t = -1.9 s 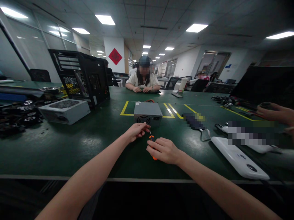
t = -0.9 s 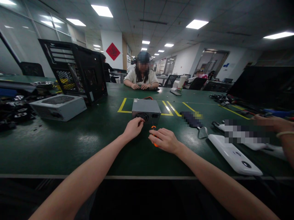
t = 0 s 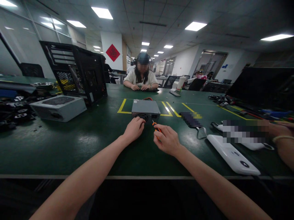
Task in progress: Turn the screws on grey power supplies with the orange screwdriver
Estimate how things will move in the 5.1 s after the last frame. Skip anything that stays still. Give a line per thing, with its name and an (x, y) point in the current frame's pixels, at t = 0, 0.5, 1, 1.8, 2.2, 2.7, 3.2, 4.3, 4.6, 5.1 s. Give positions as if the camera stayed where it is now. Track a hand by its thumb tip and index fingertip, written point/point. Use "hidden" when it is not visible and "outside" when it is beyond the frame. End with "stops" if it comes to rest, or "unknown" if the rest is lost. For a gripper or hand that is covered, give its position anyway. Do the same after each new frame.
left hand: (143, 123)/(146, 123) (143, 126)/(150, 119) (145, 126)/(151, 119) unknown

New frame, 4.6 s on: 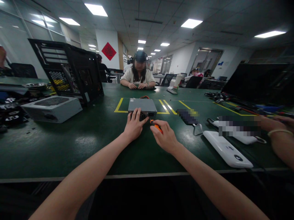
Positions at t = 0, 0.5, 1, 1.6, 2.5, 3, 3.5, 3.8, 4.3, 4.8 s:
orange and black screwdriver: (155, 125) (155, 124) (154, 126) (155, 127) (155, 123) (154, 124) (160, 125) (160, 126) (150, 130) (163, 130)
left hand: (142, 125)/(149, 117) (142, 124)/(149, 117) (141, 123)/(147, 116) (140, 123)/(148, 117) (141, 123)/(147, 116) (140, 123)/(147, 115) (136, 119)/(142, 114) (134, 122)/(138, 121) (134, 125)/(137, 127) (139, 122)/(141, 122)
right hand: (155, 131)/(149, 129) (155, 130)/(151, 128) (154, 130)/(152, 128) (154, 131)/(153, 128) (156, 128)/(153, 125) (156, 131)/(150, 128) (160, 130)/(157, 127) (161, 129)/(160, 126) (155, 138)/(156, 137) (163, 133)/(166, 133)

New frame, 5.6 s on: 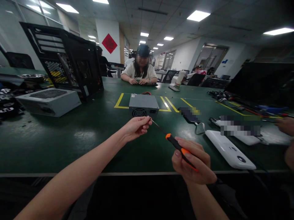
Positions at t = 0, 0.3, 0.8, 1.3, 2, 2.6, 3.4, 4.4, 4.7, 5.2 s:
orange and black screwdriver: (175, 144) (175, 144) (166, 144) (163, 151) (161, 155) (161, 158) (160, 157) (166, 134) stops
left hand: (152, 117)/(151, 122) (152, 118)/(151, 122) (151, 114)/(148, 119) (153, 117)/(151, 120) (154, 120)/(153, 122) (154, 120)/(153, 122) (154, 119)/(154, 122) (147, 121)/(150, 121) (149, 124)/(151, 122) (151, 120)/(154, 122)
right hand: (175, 149)/(180, 159) (175, 149)/(180, 156) (164, 152)/(167, 149) (164, 152)/(163, 148) (163, 154)/(159, 155) (163, 154)/(157, 155) (159, 156)/(157, 154) (166, 130)/(163, 131) (165, 129)/(163, 129) (164, 131)/(161, 132)

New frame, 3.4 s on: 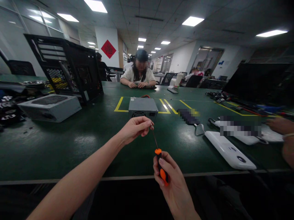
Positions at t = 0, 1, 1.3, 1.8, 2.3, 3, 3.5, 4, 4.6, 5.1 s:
orange and black screwdriver: (160, 159) (165, 136) (165, 135) (164, 137) (158, 144) (164, 144) (160, 140) (159, 152) stops
small metal screw: (152, 125) hidden hidden hidden (145, 118) (147, 118) (143, 115) (147, 118) stops
left hand: (152, 122)/(152, 125) (146, 124)/(149, 124) (148, 127)/(151, 124) (150, 123)/(154, 125) (144, 116)/(149, 119) (147, 114)/(149, 119) (143, 112)/(144, 118) (147, 115)/(149, 118) stops
right hand: (159, 158)/(157, 157) (165, 133)/(162, 133) (164, 131)/(162, 132) (163, 133)/(160, 134) (157, 139)/(156, 142) (163, 150)/(162, 141) (160, 151)/(155, 140) (157, 160)/(152, 157) (158, 165)/(157, 160) (158, 162)/(156, 158)

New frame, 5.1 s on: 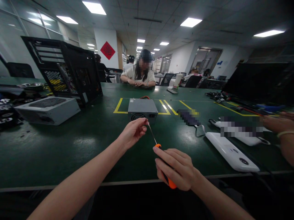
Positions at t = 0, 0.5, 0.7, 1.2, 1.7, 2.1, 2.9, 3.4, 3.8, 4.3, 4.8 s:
orange and black screwdriver: (162, 156) (160, 145) (156, 150) (158, 148) (157, 148) (156, 147) (162, 151) (163, 150) (162, 152) (167, 139) (165, 134)
small metal screw: (147, 120) (146, 122) (143, 124) (145, 123) (145, 123) (144, 123) (147, 125) (148, 120) (149, 125) (157, 119) (158, 118)
left hand: (145, 119)/(147, 121) (144, 122)/(144, 122) (144, 120)/(145, 122) (145, 120)/(147, 122) (145, 120)/(146, 121) (145, 120)/(143, 120) (147, 121)/(147, 125) (146, 118)/(150, 121) (149, 122)/(148, 123) (147, 123)/(147, 121) (147, 125)/(148, 123)
right hand: (159, 166)/(156, 162) (159, 153)/(156, 150) (155, 159)/(153, 155) (157, 156)/(154, 152) (155, 156)/(153, 151) (154, 155)/(152, 151) (162, 161)/(158, 156) (162, 160)/(159, 155) (161, 161)/(158, 157) (165, 144)/(163, 141) (163, 139)/(161, 137)

